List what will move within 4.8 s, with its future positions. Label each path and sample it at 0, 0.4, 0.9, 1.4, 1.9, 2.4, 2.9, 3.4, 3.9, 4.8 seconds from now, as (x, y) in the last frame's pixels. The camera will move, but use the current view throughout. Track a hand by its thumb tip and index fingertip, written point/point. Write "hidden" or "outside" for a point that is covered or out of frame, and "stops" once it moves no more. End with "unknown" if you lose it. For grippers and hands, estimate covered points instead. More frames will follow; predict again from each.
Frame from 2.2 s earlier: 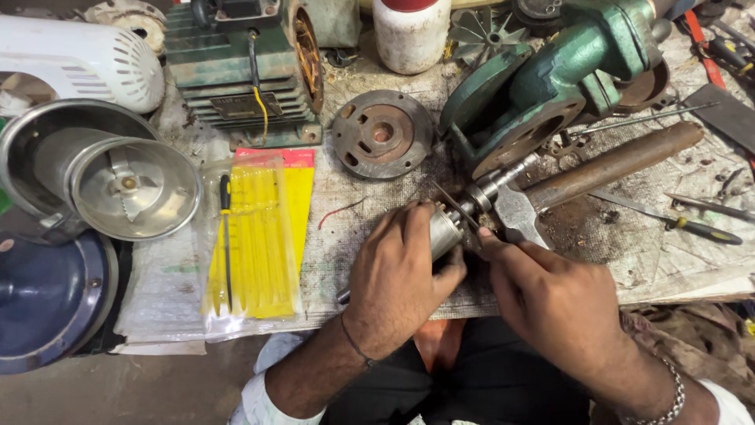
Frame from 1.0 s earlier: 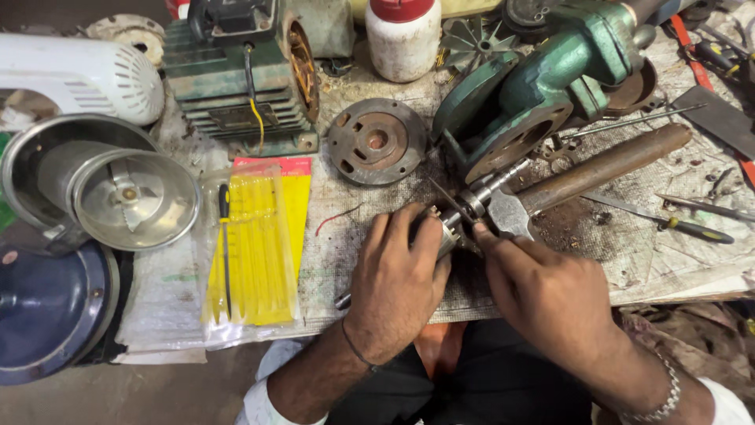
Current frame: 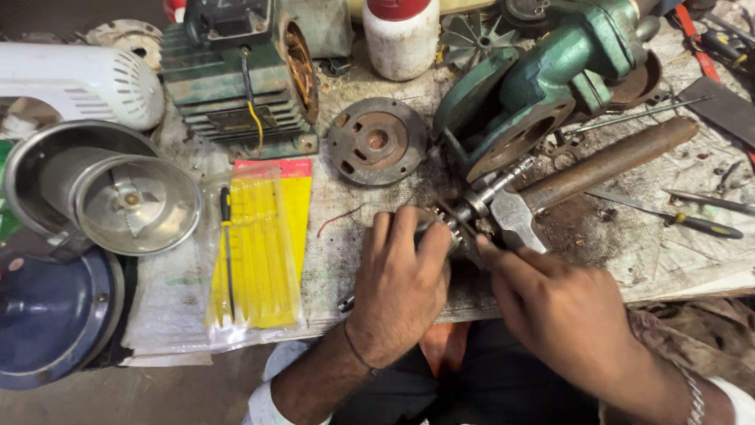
steel motor rotor with shaft and bearing: (438, 235) (432, 231) (436, 232) (432, 228) (432, 228) (432, 227) (432, 227) (432, 229) (431, 226) (428, 223)
thin metal needle file: (467, 228) (464, 226) (467, 210) (462, 225) (466, 225) (463, 230) (463, 224) (467, 229) (468, 228) (470, 222)
left hand: (436, 258)/(441, 238) (439, 256)/(439, 233) (438, 258)/(443, 239) (439, 251)/(439, 229) (439, 248)/(441, 230) (439, 254)/(440, 227) (446, 256)/(437, 219) (444, 251)/(417, 204) (440, 248)/(415, 204) (437, 245)/(407, 197)

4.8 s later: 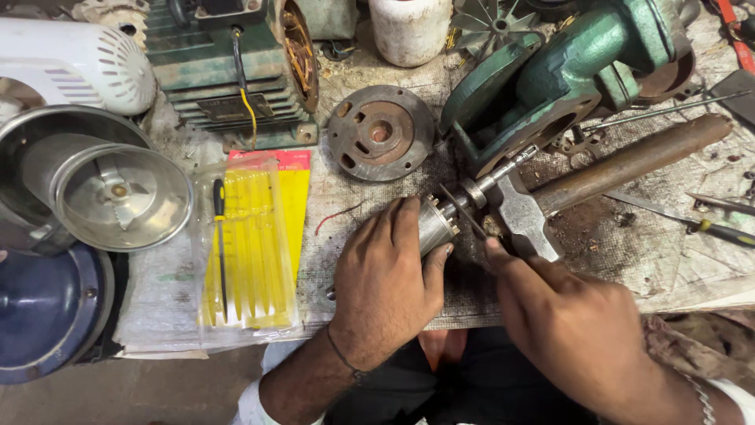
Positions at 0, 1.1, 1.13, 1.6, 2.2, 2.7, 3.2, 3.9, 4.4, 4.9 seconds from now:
thin metal needle file: (478, 228) (462, 203) (462, 202) (453, 199) (464, 218) (474, 214) (479, 227) stops
left hand: (441, 251)/(410, 198) (440, 252)/(411, 195) (440, 251)/(411, 195) (439, 254)/(413, 196) (438, 256)/(419, 204) (446, 258)/(436, 210) (440, 243)/(437, 215) (441, 244)/(442, 218) (449, 252)/(441, 217) (440, 245)/(445, 224)
right hand: (500, 273)/(488, 240) (489, 260)/(476, 223) (488, 260)/(475, 224) (480, 251)/(469, 217) (487, 260)/(475, 232) (498, 259)/(484, 228) (505, 267)/(494, 235) (499, 261)/(490, 231) (510, 264)/(505, 246) (499, 260)/(487, 225)

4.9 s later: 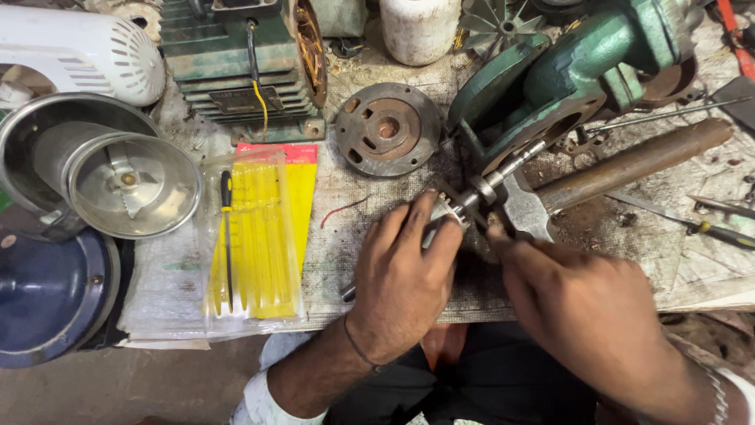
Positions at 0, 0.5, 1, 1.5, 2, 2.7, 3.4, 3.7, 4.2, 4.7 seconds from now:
thin metal needle file: (483, 221) (479, 222) (479, 217) (476, 215) (479, 203) (474, 220) (475, 222) (478, 210) (479, 215) (477, 219)
left hand: (442, 243)/(448, 222) (445, 254)/(437, 198) (457, 254)/(439, 199) (446, 249)/(446, 210) (449, 254)/(437, 204) (451, 256)/(445, 209) (464, 260)/(448, 217) (455, 254)/(446, 211) (450, 253)/(434, 199) (446, 251)/(437, 201)
right hand: (501, 259)/(490, 224) (506, 258)/(495, 228) (509, 265)/(497, 229) (502, 259)/(491, 229) (507, 252)/(498, 225) (502, 260)/(488, 232) (505, 269)/(508, 252) (504, 262)/(492, 224) stops

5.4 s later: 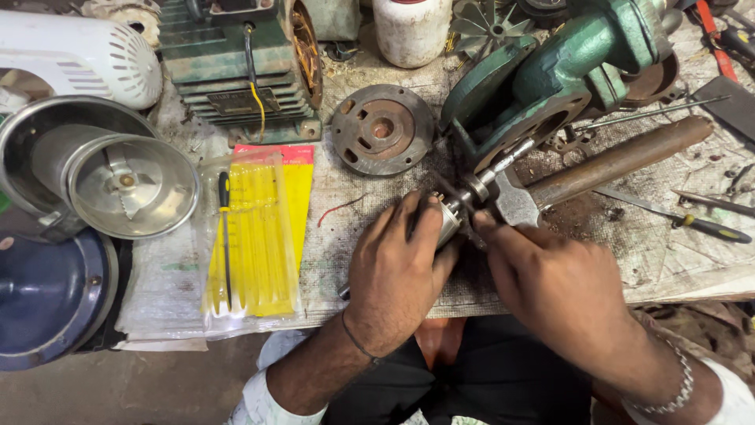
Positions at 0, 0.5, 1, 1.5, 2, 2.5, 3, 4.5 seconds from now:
steel motor rotor with shaft and bearing: (440, 221) (439, 221) (439, 221) (438, 219) (439, 220) (439, 221) (437, 224) (402, 183)
thin metal needle file: (471, 208) (469, 219) (471, 219) (471, 221) (469, 217) (492, 202) (509, 229) hidden
left hand: (449, 249)/(434, 198) (444, 250)/(435, 200) (451, 244)/(434, 202) (444, 242)/(440, 209) (445, 246)/(428, 197) (446, 244)/(428, 203) (446, 240)/(427, 202) (425, 201)/(386, 160)
right hand: (495, 251)/(484, 222) (495, 253)/(484, 223) (493, 253)/(484, 224) (497, 258)/(486, 228) (500, 250)/(489, 224) (537, 253)/(525, 223) (568, 272)/(564, 242) (701, 388)/(716, 382)

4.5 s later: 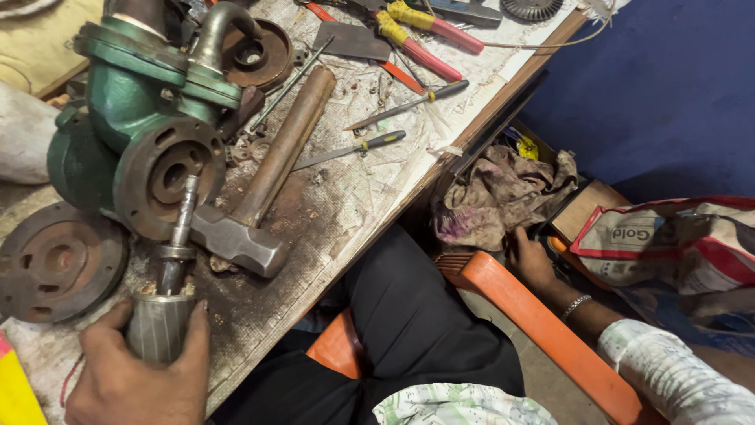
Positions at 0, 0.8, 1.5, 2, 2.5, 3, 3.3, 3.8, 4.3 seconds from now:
steel motor rotor with shaft and bearing: (163, 319) (153, 320) (179, 309) (185, 303) (182, 301) stops
thin metal needle file: hidden hidden (371, 227) (195, 232) (194, 276) (197, 272) (205, 271) (206, 269) (217, 273)
left hand: (200, 311)/(128, 317) (194, 308)/(118, 310) (213, 308)/(139, 303) (218, 311)/(151, 303) (215, 309)/(146, 301) (213, 308)/(144, 298) (212, 305)/(142, 295) stops
right hand: (506, 240)/(509, 229) (497, 240)/(496, 232) (400, 240)/(394, 226) (260, 243)/(240, 227) (255, 278)/(204, 272) (258, 273)/(208, 267) (262, 277)/(219, 271) (264, 279)/(219, 271) (269, 298)/(235, 278)

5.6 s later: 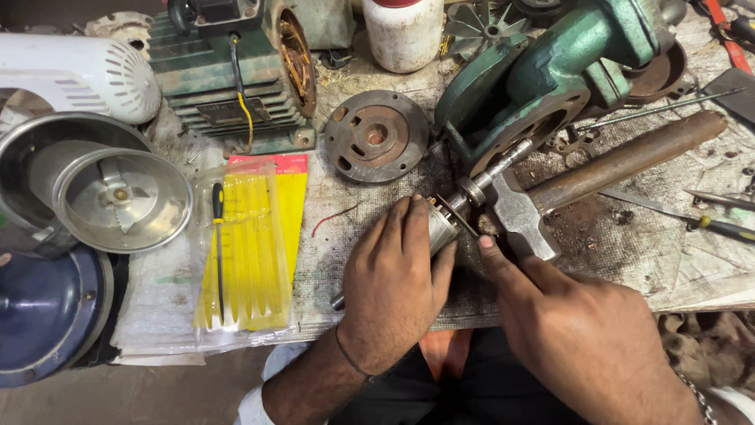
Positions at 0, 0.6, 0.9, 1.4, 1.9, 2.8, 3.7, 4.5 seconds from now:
thin metal needle file: (472, 230) (468, 210) (468, 210) (466, 216) (467, 221) (465, 225) (474, 216) (463, 216)
left hand: (451, 248)/(420, 199) (446, 253)/(423, 203) (448, 248)/(420, 199) (446, 248)/(417, 200) (447, 250)/(418, 198) (443, 249)/(422, 206) (451, 253)/(421, 209) (442, 258)/(426, 217)

